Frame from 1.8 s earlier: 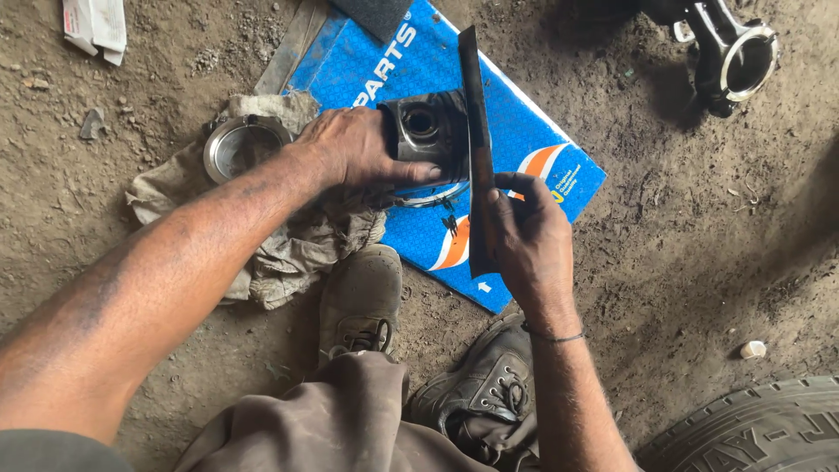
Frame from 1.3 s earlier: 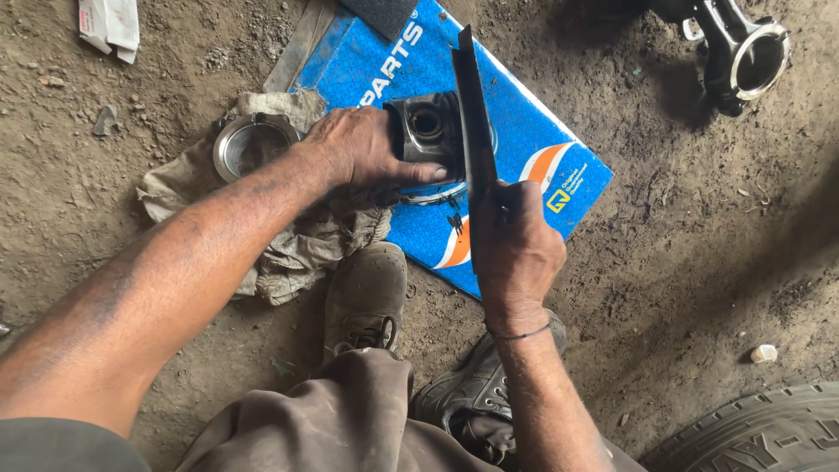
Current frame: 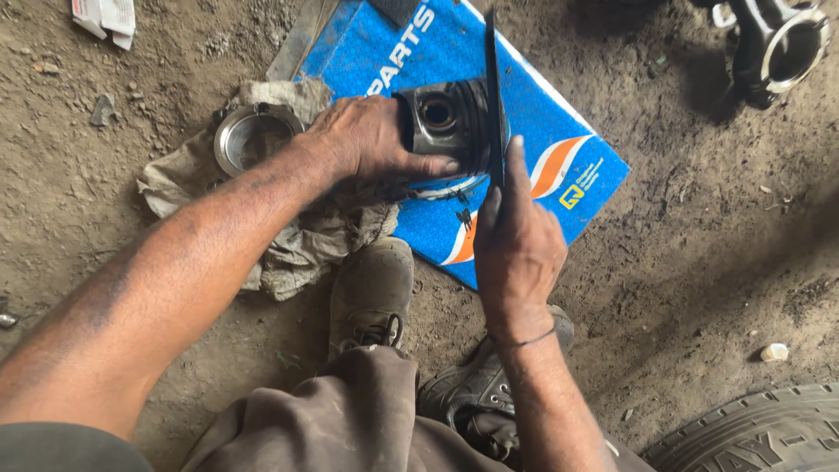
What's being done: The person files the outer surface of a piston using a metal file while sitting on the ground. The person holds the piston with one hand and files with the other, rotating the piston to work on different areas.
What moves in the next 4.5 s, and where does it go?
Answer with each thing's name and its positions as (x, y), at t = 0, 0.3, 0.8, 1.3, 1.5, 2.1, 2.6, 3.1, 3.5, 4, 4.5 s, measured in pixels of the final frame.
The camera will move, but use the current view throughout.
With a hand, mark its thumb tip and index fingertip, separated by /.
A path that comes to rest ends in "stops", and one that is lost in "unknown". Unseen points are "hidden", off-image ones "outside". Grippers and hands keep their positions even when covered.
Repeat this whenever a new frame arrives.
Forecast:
metal piston with connecting rod: (443, 127) (444, 125) (445, 128) (444, 126) (444, 127) (445, 116) (448, 117) (452, 117) (450, 116) (443, 110) (445, 108)
long dark metal file: (496, 118) (495, 105) (488, 82) (487, 90) (489, 94) (484, 63) (495, 98) (507, 156) (504, 157) (493, 133) (494, 77)
left hand: (452, 180)/(429, 130) (453, 176)/(436, 124) (453, 185)/(430, 128) (450, 183)/(426, 133) (450, 182)/(426, 131) (455, 167)/(430, 118) (455, 170)/(431, 113) (452, 174)/(427, 117) (455, 160)/(449, 104) (449, 126)/(461, 104) (449, 106)/(458, 104)
right hand: (496, 200)/(516, 150) (497, 190)/(510, 145) (494, 168)/(506, 115) (487, 194)/(502, 144) (493, 191)/(514, 132) (499, 179)/(510, 118) (510, 195)/(510, 129) (514, 235)/(519, 161) (511, 226)/(518, 163) (495, 198)/(510, 143) (495, 191)/(512, 134)

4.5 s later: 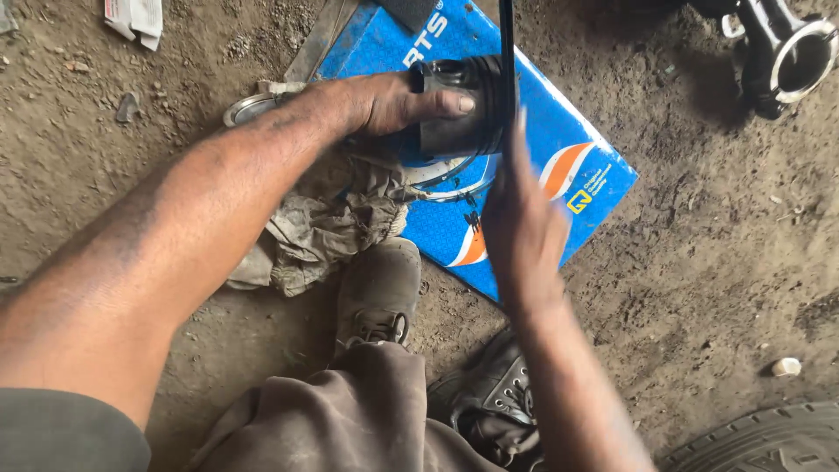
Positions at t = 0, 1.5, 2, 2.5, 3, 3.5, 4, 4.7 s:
metal piston with connecting rod: (459, 106) (453, 98) (460, 99) (460, 93) (456, 88) (454, 86) (449, 94) (465, 76)
long dark metal file: (507, 76) (496, 153) (507, 128) (513, 68) (509, 48) (510, 53) (495, 114) (532, 218)
left hand: (465, 102)/(470, 105) (459, 82)/(453, 111) (462, 81)/(448, 113) (464, 73)/(450, 120) (466, 65)/(465, 109) (466, 68)/(450, 113) (458, 68)/(448, 104) (466, 47)/(452, 102)
right hand: (506, 188)/(524, 131) (494, 197)/(517, 149) (497, 189)/(519, 144) (498, 184)/(518, 139) (497, 172)/(516, 132) (496, 176)/(519, 131) (490, 183)/(512, 137) (526, 278)/(543, 252)

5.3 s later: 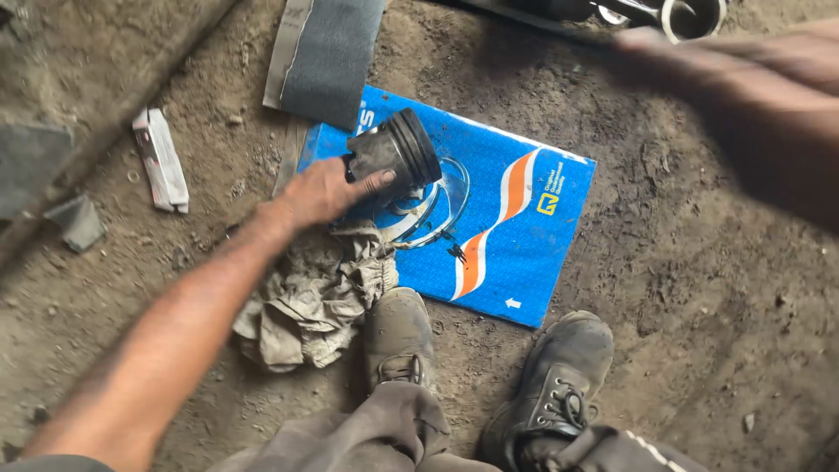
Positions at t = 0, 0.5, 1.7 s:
metal piston with connecting rod: (392, 156) (366, 171) (380, 176)
long dark metal file: (544, 26) (672, 117) (463, 133)
left hand: (383, 178)/(352, 184) (336, 137)/(369, 157) (339, 232)/(324, 200)
right hand: (684, 106)/(649, 53) (715, 199)/(709, 157) (485, 187)/(485, 152)

